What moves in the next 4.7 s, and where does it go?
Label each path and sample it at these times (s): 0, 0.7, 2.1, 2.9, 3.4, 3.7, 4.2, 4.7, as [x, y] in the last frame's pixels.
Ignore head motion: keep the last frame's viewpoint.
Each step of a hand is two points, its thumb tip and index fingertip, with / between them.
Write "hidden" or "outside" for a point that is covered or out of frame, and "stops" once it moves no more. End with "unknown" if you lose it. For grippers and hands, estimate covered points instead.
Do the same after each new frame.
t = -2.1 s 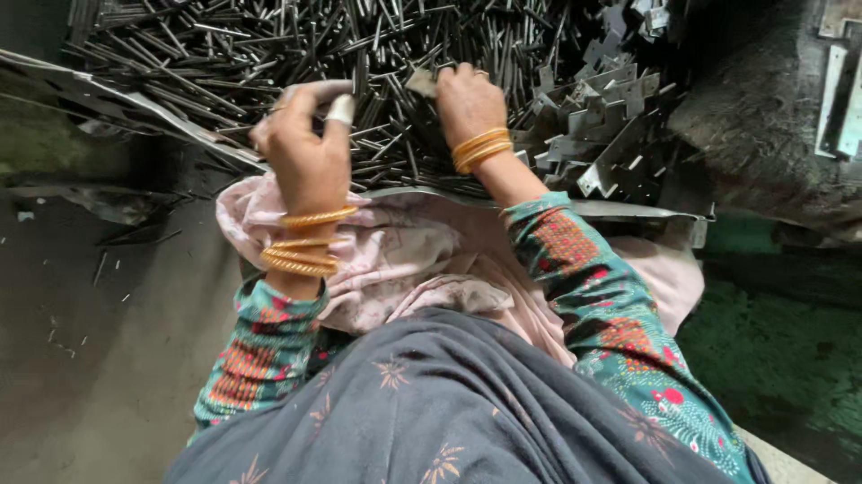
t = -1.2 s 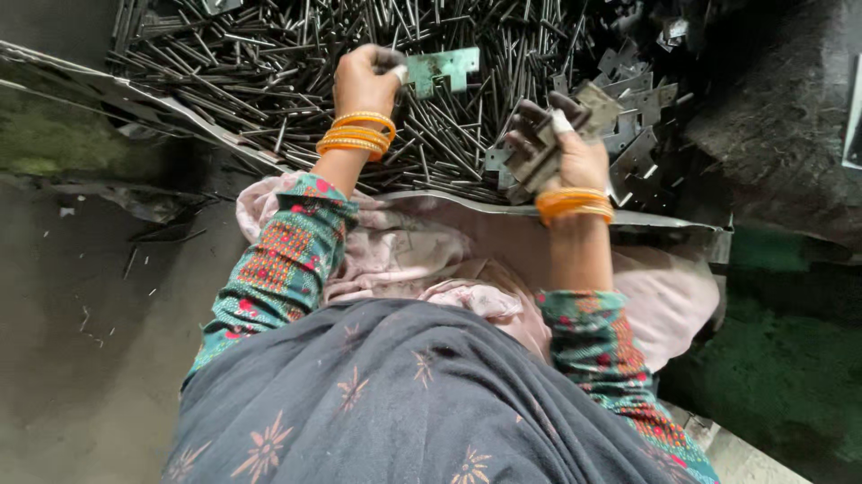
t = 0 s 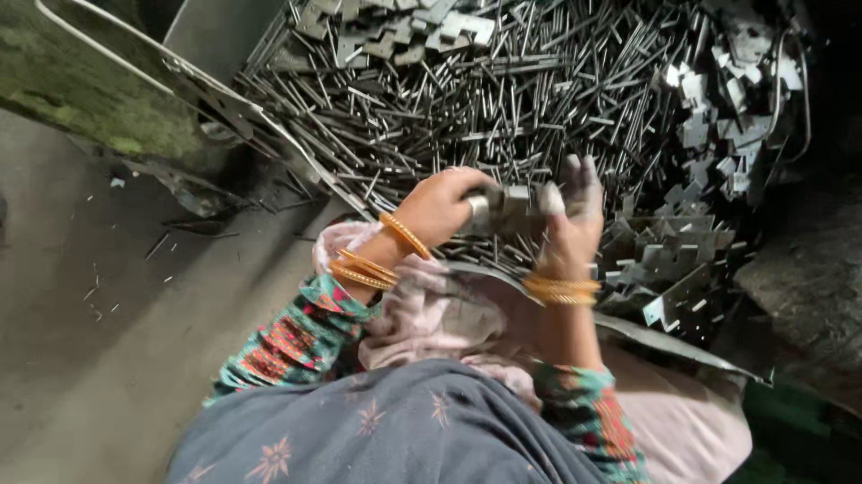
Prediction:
tarnished steel hinge leaf: [512, 208] [836, 288] hidden hidden hidden hidden hidden hidden
bright steel hinge leaf: hidden hidden outside [433, 64] [434, 136] [455, 250] [612, 241] [780, 232]
left hand: [491, 208]/[500, 197] [440, 36]/outside outside [421, 73]/[404, 79] [420, 145]/[404, 128] [470, 234]/[469, 220] [432, 186]/[439, 182] [631, 211]/[618, 193]
right hand: [542, 191]/[559, 165] [825, 309]/[844, 288] [536, 262]/[576, 229] [526, 267]/[560, 238] [538, 260]/[567, 233] [479, 261]/[480, 213] [627, 159]/[621, 162] [851, 223]/[810, 202]

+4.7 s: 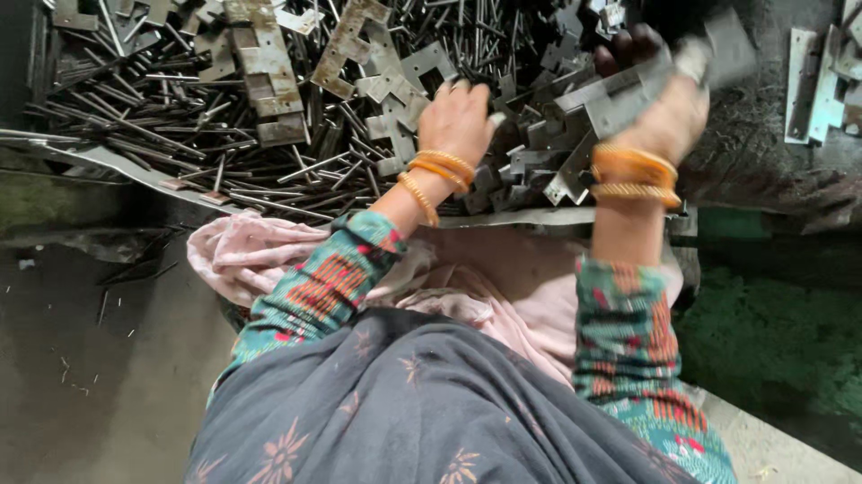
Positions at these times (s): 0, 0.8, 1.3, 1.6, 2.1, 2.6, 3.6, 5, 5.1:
bright steel hinge leaf: [640, 87] [457, 215] [446, 208] [432, 225] [586, 121] [772, 44] hidden hidden hidden
grey notched hinge leaf: hidden [397, 150] [449, 192] [436, 207] hidden hidden hidden hidden hidden
rust-spotted hinge leaf: [265, 60] [265, 60] [265, 60] [265, 60] [231, 56] [264, 82] [642, 18] [486, 174] [485, 173]
left hand: [499, 121]/[480, 107] [372, 180]/[366, 145] [434, 254]/[422, 206] [408, 246]/[421, 235] [275, 109]/[203, 69] [252, 99]/[223, 76] [433, 97]/[428, 93] [438, 170]/[441, 155] [452, 192]/[448, 175]
right hand: [697, 54]/[657, 45] [465, 193]/[455, 178] [444, 206]/[441, 186] [432, 219]/[439, 180] [584, 167]/[603, 149] [744, 36]/[813, 24] [612, 17]/[617, 9] [496, 166]/[477, 158] [487, 169]/[477, 156]

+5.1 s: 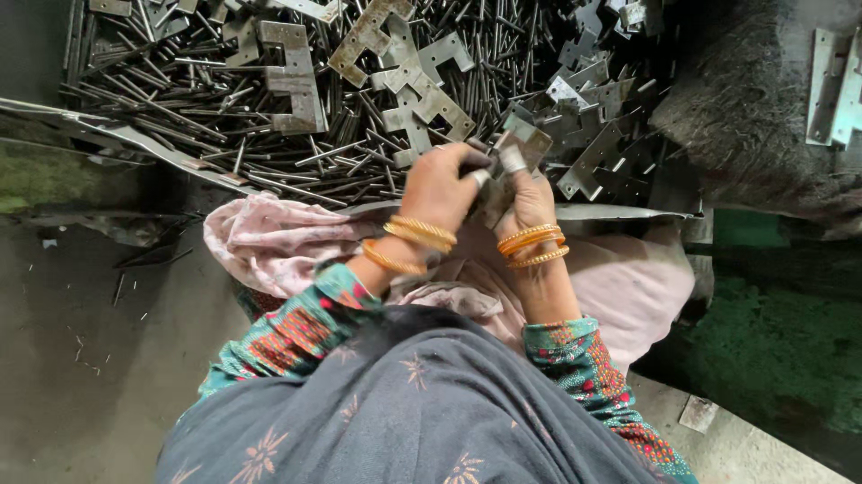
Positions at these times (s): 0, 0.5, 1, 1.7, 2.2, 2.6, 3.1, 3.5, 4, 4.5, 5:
rust-spotted hinge leaf: [512, 161] [466, 188] [849, 27] hidden hidden hidden hidden hidden hidden hidden hidden
rusty brown hinge leaf: [364, 38] [364, 38] [353, 41] hidden hidden [624, 156] [486, 189] [476, 172] [846, 29] hidden hidden
yellowish notched hinge leaf: [434, 102] [434, 102] [434, 102] [434, 102] [434, 102] [434, 102] [434, 102] [434, 102] [434, 102] [492, 114] hidden
left hand: [484, 174]/[481, 157] [432, 195]/[441, 180] [342, 17]/[344, 23] [335, 151]/[341, 127] [500, 83]/[491, 70] [476, 160]/[460, 143] [499, 151]/[500, 119] [444, 201]/[448, 193] [390, 61]/[382, 58] [471, 104]/[469, 85] [413, 93]/[415, 86]
right hand: [516, 155]/[507, 142] [478, 196]/[489, 158] [810, 20]/[855, 22] [536, 38]/[533, 24] [534, 7]/[531, 6] [621, 139]/[600, 130] [517, 163]/[476, 152] [501, 166]/[550, 119] [805, 25]/[828, 17] [479, 139]/[472, 118] [508, 68]/[508, 79]

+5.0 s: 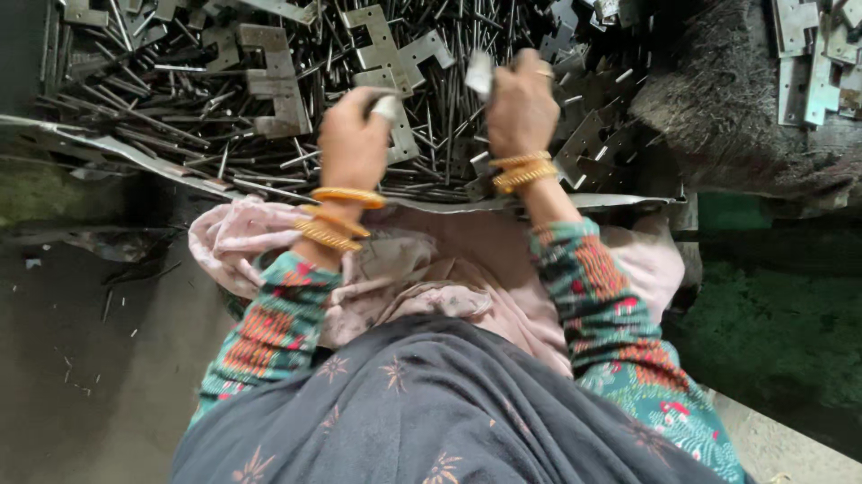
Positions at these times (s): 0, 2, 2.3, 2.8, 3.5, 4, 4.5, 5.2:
grey notched hinge leaf: [400, 132] [402, 125] [412, 114] [514, 145] [715, 207] [553, 175] [510, 171] hidden
pale notched hinge leaf: [374, 40] [374, 40] [374, 40] [374, 40] [374, 40] [374, 40] [374, 40] [380, 67]
left hand: [391, 107]/[393, 100] [388, 125]/[361, 106] [404, 113]/[378, 104] [373, 148]/[369, 124] [589, 134]/[584, 130] [523, 203]/[524, 180] [469, 198]/[471, 193] [407, 73]/[403, 72]
right hand: [487, 78]/[488, 89] outside/[861, 7] [548, 109]/[536, 123] [489, 110]/[491, 103] [721, 182]/[718, 163] [545, 163]/[530, 148] [504, 175]/[540, 132] [718, 30]/outside

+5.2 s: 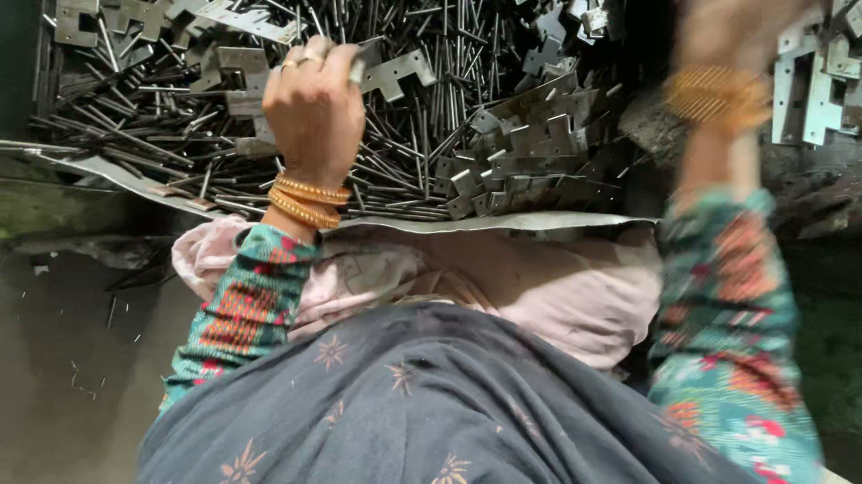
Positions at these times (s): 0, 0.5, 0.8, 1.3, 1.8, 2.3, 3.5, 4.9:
pale notched hinge leaf: [330, 70] [368, 108] [390, 130] [504, 113] [654, 90] [627, 143] [464, 183] hidden
left hand: [361, 75]/[357, 74] [341, 122]/[332, 107] [372, 132]/[382, 110] [280, 119]/[278, 96] [515, 94]/[516, 80] [428, 118]/[441, 102] [438, 181]/[444, 171] [266, 177]/[267, 163]
right hand: [672, 20]/outside [461, 66]/[465, 55] [426, 95]/[439, 76] [419, 112]/[414, 106] [645, 107]/[651, 95] [642, 119]/[627, 103] [487, 197]/[490, 159] [455, 60]/[456, 44]

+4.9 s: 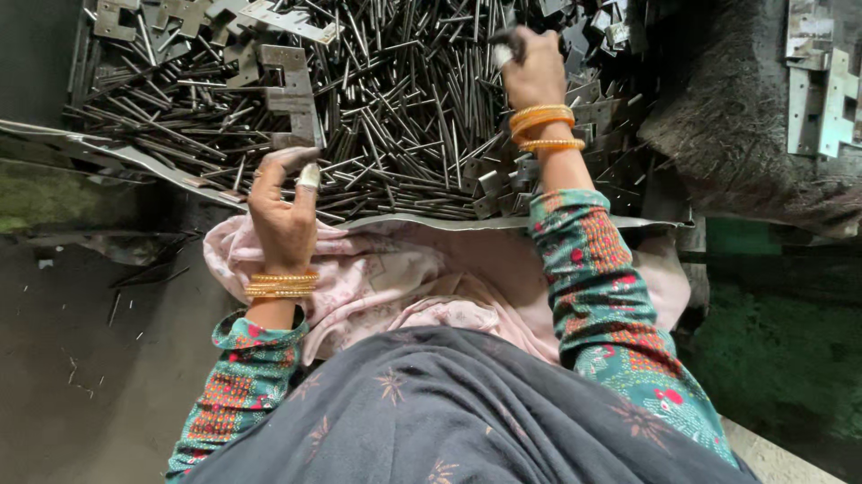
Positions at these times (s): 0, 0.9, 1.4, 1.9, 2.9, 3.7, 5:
grey notched hinge leaf: hidden [587, 127] [496, 181] [435, 166] hidden hidden hidden
dark steel hinge leaf: hidden [441, 145] [482, 175] [425, 177] hidden hidden hidden
pale steel hinge leaf: hidden hidden hidden hidden [435, 154] [606, 165] [465, 186]
left hand: [311, 164]/[314, 150] [413, 111]/[407, 103] [513, 148]/[522, 138] [412, 199]/[415, 188] [398, 145]/[409, 135] [504, 89]/[494, 87] [431, 195]/[441, 174]
right hand: [494, 65]/[497, 49] [598, 95]/[582, 87] [521, 141]/[485, 130] [443, 152]/[464, 116] [514, 131]/[490, 94] [630, 138]/[608, 128] [474, 202]/[477, 155]

